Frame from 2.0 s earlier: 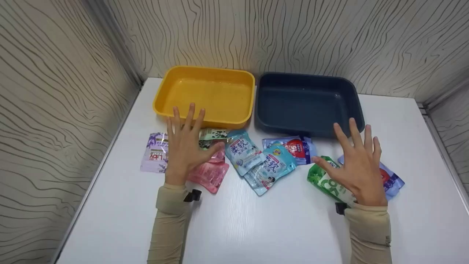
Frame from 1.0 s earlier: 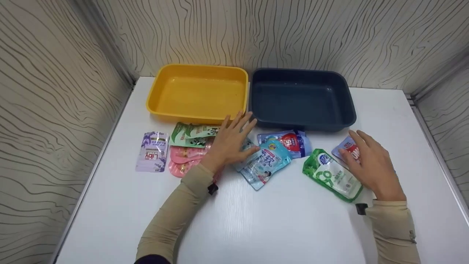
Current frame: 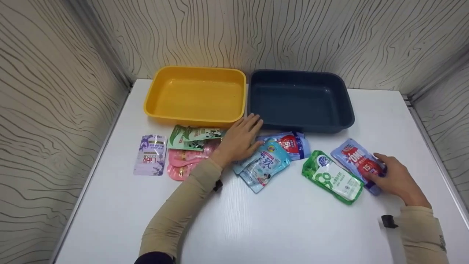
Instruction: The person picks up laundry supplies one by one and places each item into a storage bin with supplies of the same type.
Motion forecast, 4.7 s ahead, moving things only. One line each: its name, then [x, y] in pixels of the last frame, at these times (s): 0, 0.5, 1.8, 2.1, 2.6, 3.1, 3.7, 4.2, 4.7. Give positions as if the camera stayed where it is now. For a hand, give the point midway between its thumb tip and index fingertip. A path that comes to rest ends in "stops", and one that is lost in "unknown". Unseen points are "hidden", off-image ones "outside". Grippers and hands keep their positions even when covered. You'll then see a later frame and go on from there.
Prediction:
blue and red OMO detergent pouch: [362, 166] [364, 170] [348, 115] [332, 106] [312, 98] [299, 95] [280, 97] [273, 98] [270, 101]
right hand: [375, 171] [380, 174] [360, 120] [347, 113] [328, 106] [314, 103] [296, 103] [287, 106] [284, 108]

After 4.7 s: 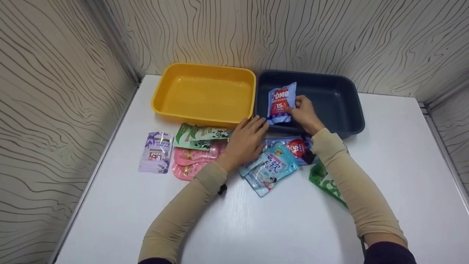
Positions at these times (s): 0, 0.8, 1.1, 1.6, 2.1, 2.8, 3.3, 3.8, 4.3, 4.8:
green and white detergent pouch: [330, 185] [330, 185] [330, 185] [330, 185] [330, 185] [330, 185] [330, 185] [330, 185] [350, 202] [354, 203]
right hand: [294, 111] [286, 113] [289, 116] [292, 122] [299, 117] [319, 136] [331, 163] [339, 178] [346, 185] [348, 188]

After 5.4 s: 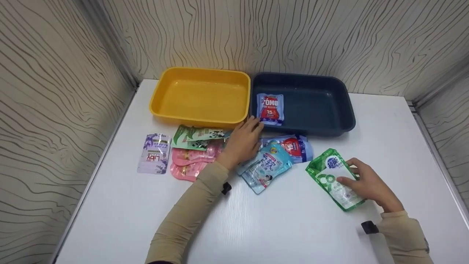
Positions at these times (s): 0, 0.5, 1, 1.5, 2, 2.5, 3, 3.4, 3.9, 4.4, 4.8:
green and white detergent pouch: [336, 179] [337, 169] [334, 155] [329, 140] [323, 129] [318, 121] [314, 113] [308, 107] [303, 105] [298, 106] [294, 107]
right hand: [343, 179] [346, 169] [346, 156] [345, 144] [339, 134] [335, 126] [331, 118] [324, 112] [318, 110] [313, 110] [309, 110]

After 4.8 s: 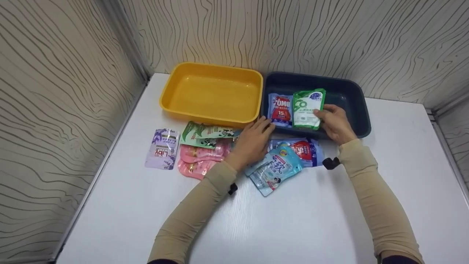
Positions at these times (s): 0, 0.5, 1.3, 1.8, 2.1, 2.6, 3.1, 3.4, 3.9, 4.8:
green and white detergent pouch: [308, 109] [302, 110] [296, 112] stops
blue and red OMO detergent pouch: [299, 150] [299, 150] [299, 150] [299, 150] [299, 150] [299, 150] [299, 150] [298, 152] [307, 159] [319, 167]
right hand: [322, 114] [317, 114] [311, 120] [311, 124] [312, 119] [308, 123] [300, 151] [306, 156] [317, 160] [330, 173]

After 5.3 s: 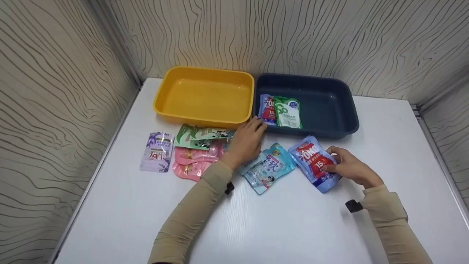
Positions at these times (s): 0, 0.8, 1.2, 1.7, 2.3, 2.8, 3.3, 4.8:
blue and red OMO detergent pouch: [315, 164] [320, 146] [320, 129] [319, 112] [314, 108] [310, 110] [309, 113] [307, 113]
right hand: [328, 169] [332, 153] [331, 137] [329, 121] [325, 115] [323, 118] [321, 124] [308, 117]

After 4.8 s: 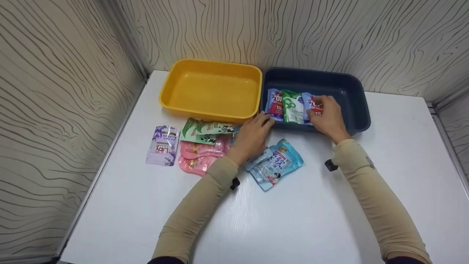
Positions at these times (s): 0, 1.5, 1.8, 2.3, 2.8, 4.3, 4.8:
light blue fabric softener pouch: [276, 165] [283, 169] [294, 176] [311, 182] [315, 182] [327, 173] [336, 152]
right hand: [316, 113] [287, 176] [294, 180] [304, 185] [319, 182] [339, 178] [354, 158]

